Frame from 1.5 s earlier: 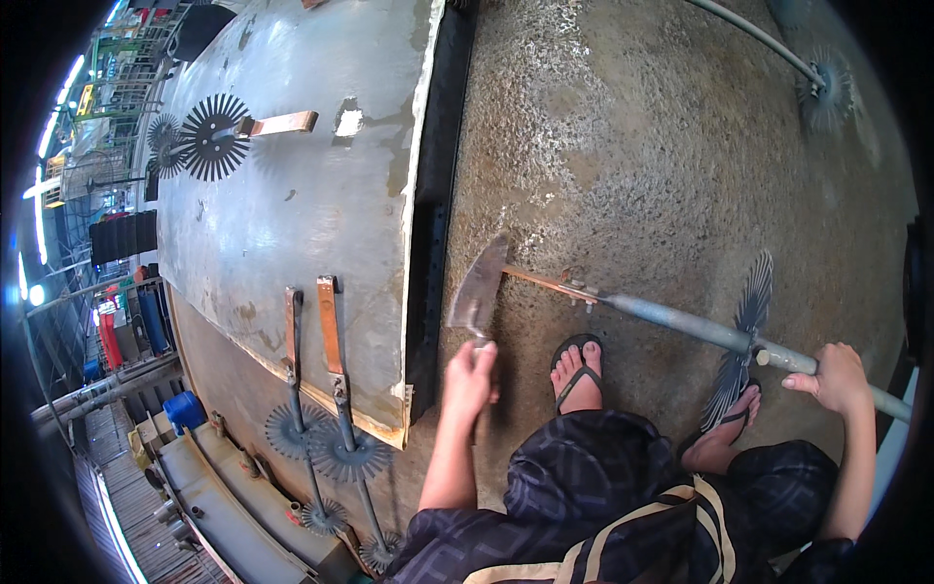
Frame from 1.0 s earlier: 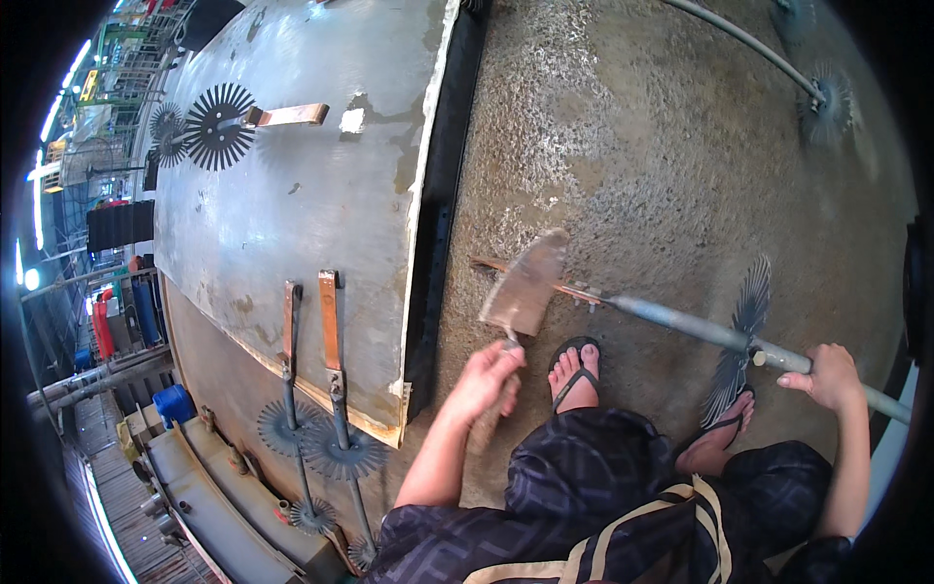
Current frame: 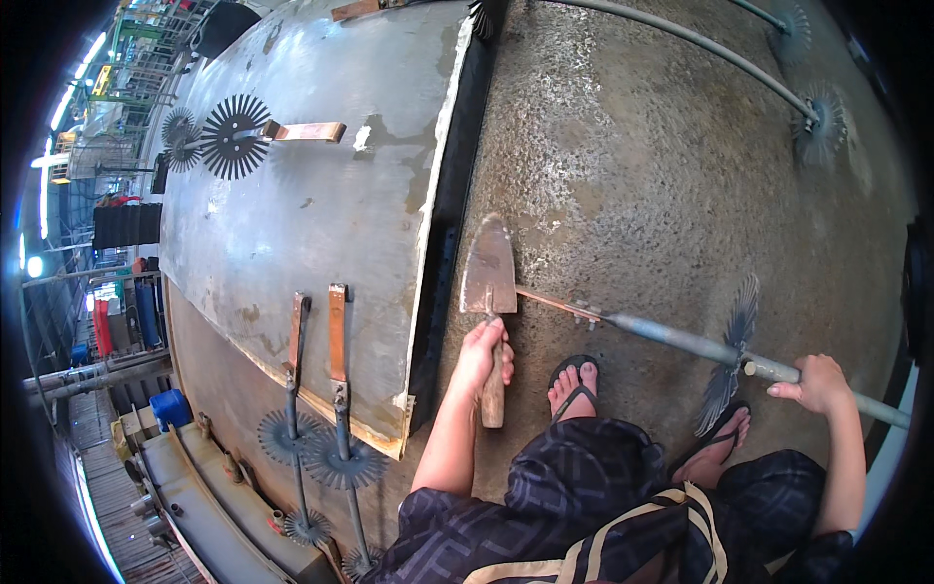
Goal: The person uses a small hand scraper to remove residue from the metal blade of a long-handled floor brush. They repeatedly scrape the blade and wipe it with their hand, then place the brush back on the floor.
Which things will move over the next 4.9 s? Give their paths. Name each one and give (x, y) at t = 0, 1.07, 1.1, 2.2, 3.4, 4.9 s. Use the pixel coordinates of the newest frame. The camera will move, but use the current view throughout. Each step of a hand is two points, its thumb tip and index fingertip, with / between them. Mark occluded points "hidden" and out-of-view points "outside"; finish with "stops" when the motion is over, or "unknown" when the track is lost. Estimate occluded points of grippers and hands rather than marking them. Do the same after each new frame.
wooden-handled trowel scraper: (489, 296) (493, 306) (506, 313) (447, 310) (486, 275) (525, 282)
long metal rod with spiked discs and copper hook blade: (736, 358) (742, 355) (742, 356) (761, 331) (756, 337) (745, 340)
left hand: (508, 325)/(512, 341) (506, 331)/(513, 347) (517, 339)/(523, 355) (472, 337)/(471, 351) (500, 299)/(489, 302) (535, 306)/(525, 308)
right hand: (769, 398)/(803, 385) (774, 391)/(798, 374) (774, 390)/(798, 373) (801, 361)/(820, 358) (794, 376)/(812, 369) (785, 378)/(806, 373)

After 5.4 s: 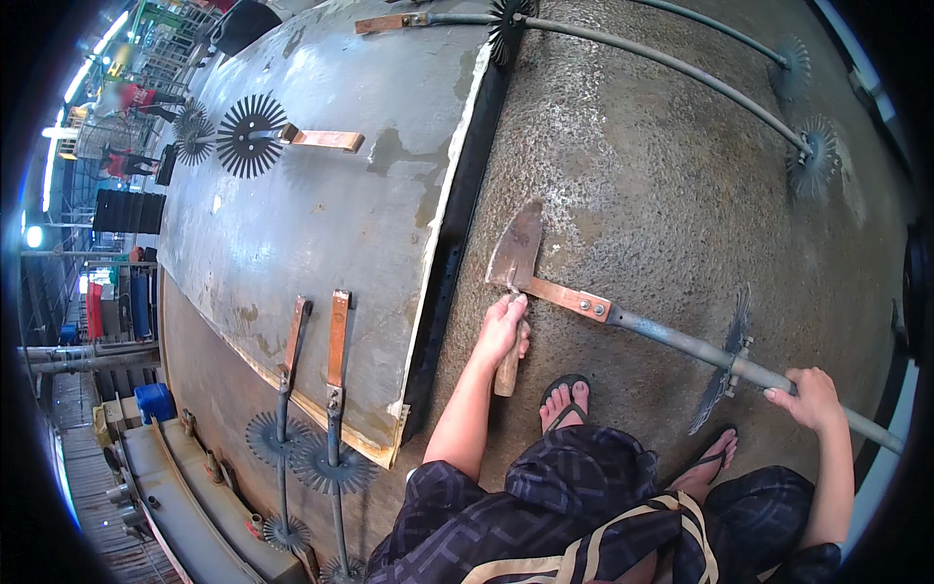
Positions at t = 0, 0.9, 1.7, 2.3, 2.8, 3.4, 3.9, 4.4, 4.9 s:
wooden-handled trowel scraper: (511, 273) (493, 273) (538, 289) (548, 290) (509, 290) (499, 285) (486, 280) (494, 282) (499, 285)
left hand: (517, 291)/(519, 307) (510, 297)/(516, 313) (531, 312)/(541, 329) (545, 317)/(555, 333) (523, 314)/(537, 327) (510, 304)/(521, 319) stops

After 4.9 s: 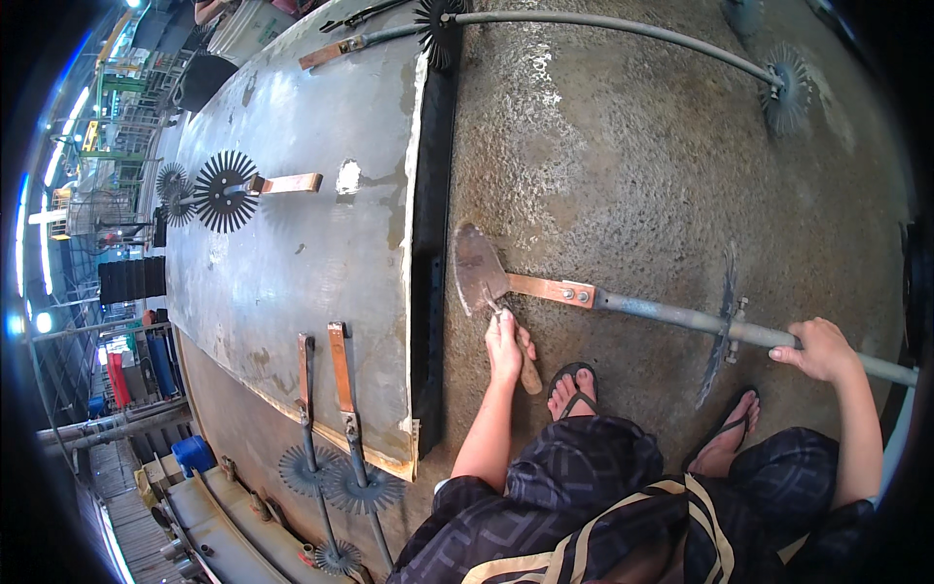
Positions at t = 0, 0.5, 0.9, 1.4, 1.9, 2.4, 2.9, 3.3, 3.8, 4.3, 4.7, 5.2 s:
wooden-handled trowel scraper: (485, 289) (473, 290) (487, 291) (479, 296) (521, 303) (520, 314) (510, 312) (504, 310) (517, 308) (518, 308) (523, 314) (507, 306)
left hand: (498, 310)/(510, 322) (493, 306)/(506, 319) (514, 314)/(514, 326) (506, 319)/(506, 330) (531, 333)/(515, 343) (533, 344)/(518, 349) (532, 340)/(516, 345) (524, 330)/(510, 335) (533, 333)/(516, 336) (539, 336)/(522, 340) (535, 339)/(518, 344) (519, 333)/(504, 338)

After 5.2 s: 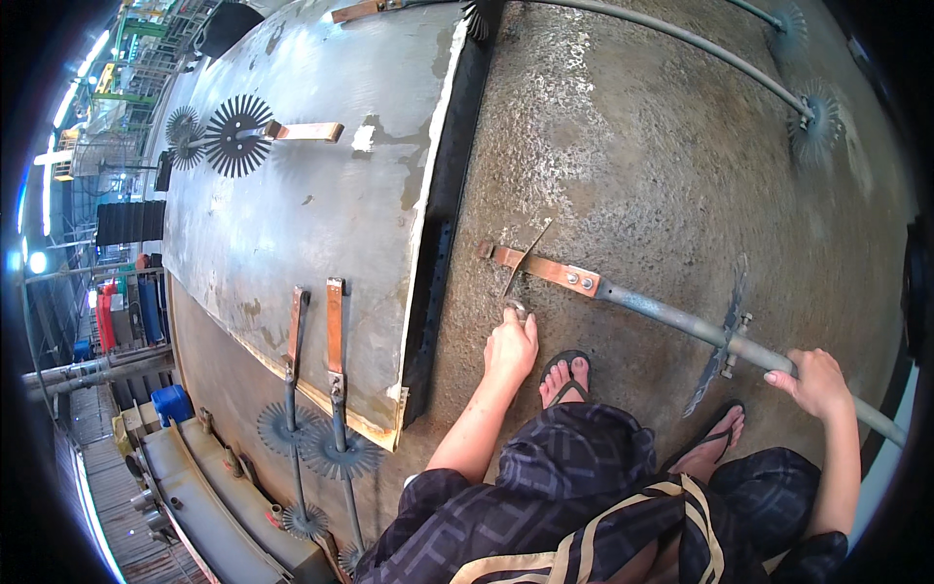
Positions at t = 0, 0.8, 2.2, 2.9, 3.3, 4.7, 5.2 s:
wooden-handled trowel scraper: (511, 283) (491, 276) (507, 291) (482, 277) (490, 311) (513, 314) (513, 314)
long metal rod with spiked discs and copper hook blade: (727, 340) (727, 346) (723, 353) (730, 347) (735, 329) (821, 325) outside
left hand: (520, 312)/(504, 316) (511, 309)/(493, 312) (525, 322)/(506, 323) (511, 312)/(498, 319) (516, 338)/(502, 344) (549, 318)/(543, 307) (537, 245)/(546, 256)
right hand: (769, 381)/(795, 374) (769, 385)/(796, 384) (768, 386)/(796, 385) (769, 379)/(792, 379) (779, 365)/(795, 351) (887, 185)/(891, 183) unknown

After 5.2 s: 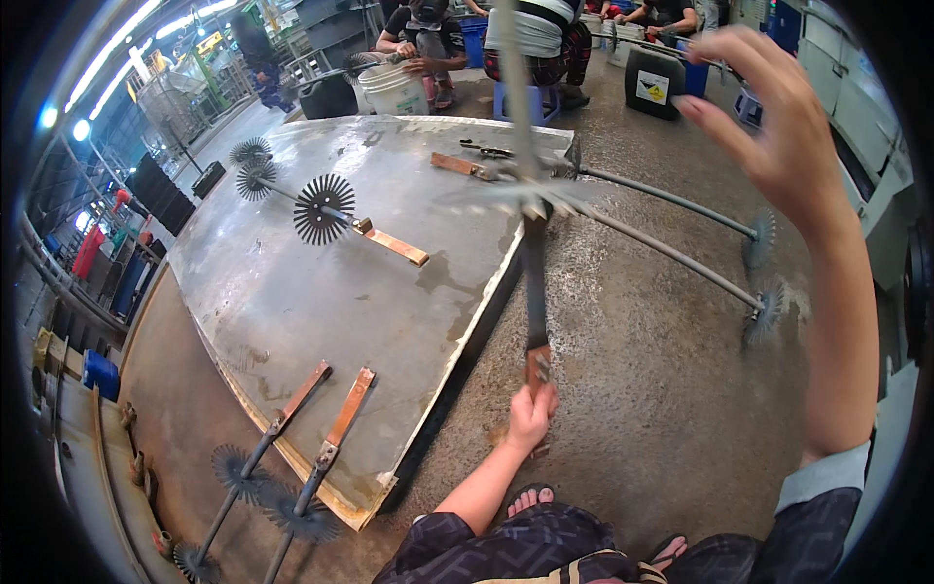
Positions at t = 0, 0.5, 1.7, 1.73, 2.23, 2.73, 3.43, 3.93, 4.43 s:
long metal rod with spiked discs and copper hook blade: (530, 197) (395, 164) (395, 173) (395, 173) (413, 159) (415, 163) (427, 199) (423, 198) (418, 196)
left hand: (546, 387)/(549, 396) (459, 275)/(461, 285) (462, 244)/(440, 236) (462, 246)/(435, 230) (511, 228)/(509, 213) (507, 242)/(506, 213) (529, 301)/(531, 279) (533, 318)/(543, 277) (511, 461)/(484, 435)
right hand: (707, 108)/(709, 68) (822, 466)/(832, 458) (765, 521)/(773, 518) (765, 506)/(773, 504) (729, 524)/(745, 515) (698, 521)/(713, 512) (670, 522)/(685, 509) (560, 270)/(555, 283) (497, 299)/(502, 306)

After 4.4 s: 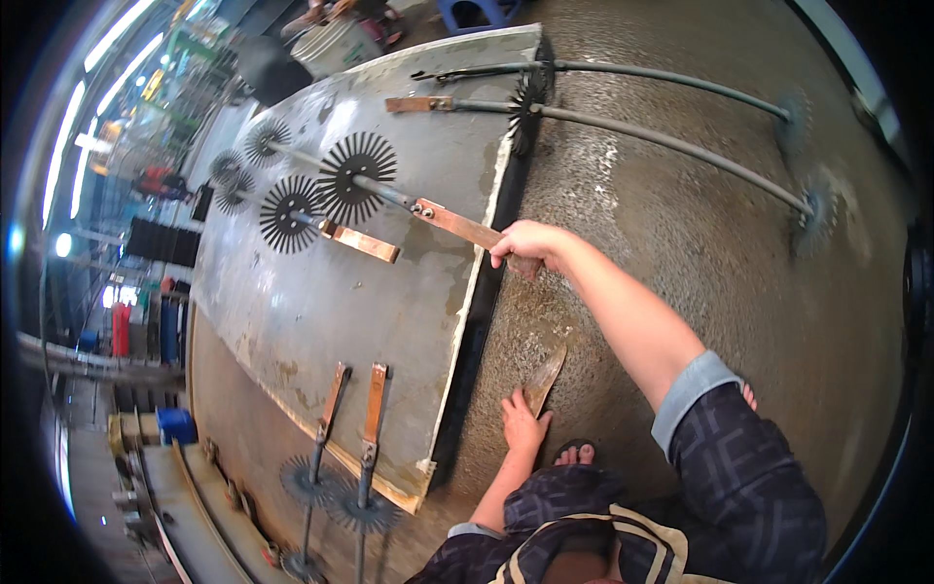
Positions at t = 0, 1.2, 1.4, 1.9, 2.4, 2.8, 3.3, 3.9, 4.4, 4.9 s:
wooden-handled trowel scraper: (536, 399) (514, 267) (526, 257) (518, 234) (526, 242) (525, 263) (499, 279) (509, 273) (517, 275) (476, 275)
long metal rod with spiked discs and copper hook blade: (358, 177) (382, 135) (392, 121) (374, 137) (370, 138) (365, 149) (358, 153) (359, 145) (354, 145) (366, 141)
left hand: (552, 414)/(521, 391) (479, 327)/(477, 288) (493, 331)/(487, 276) (480, 306)/(472, 245) (495, 309)/(491, 266) (504, 331)/(492, 289) (496, 351)/(475, 309) (499, 347)/(482, 304) (492, 341)/(472, 294) (466, 349)/(450, 299)
right hand: (492, 256)/(500, 264) (473, 221)/(461, 224) (481, 210)/(464, 207) (453, 208)/(427, 202) (447, 215)/(422, 206) (446, 227)/(417, 224) (434, 242)/(410, 235) (445, 227)/(414, 210) (437, 213)/(403, 219) (500, 190)/(415, 214)

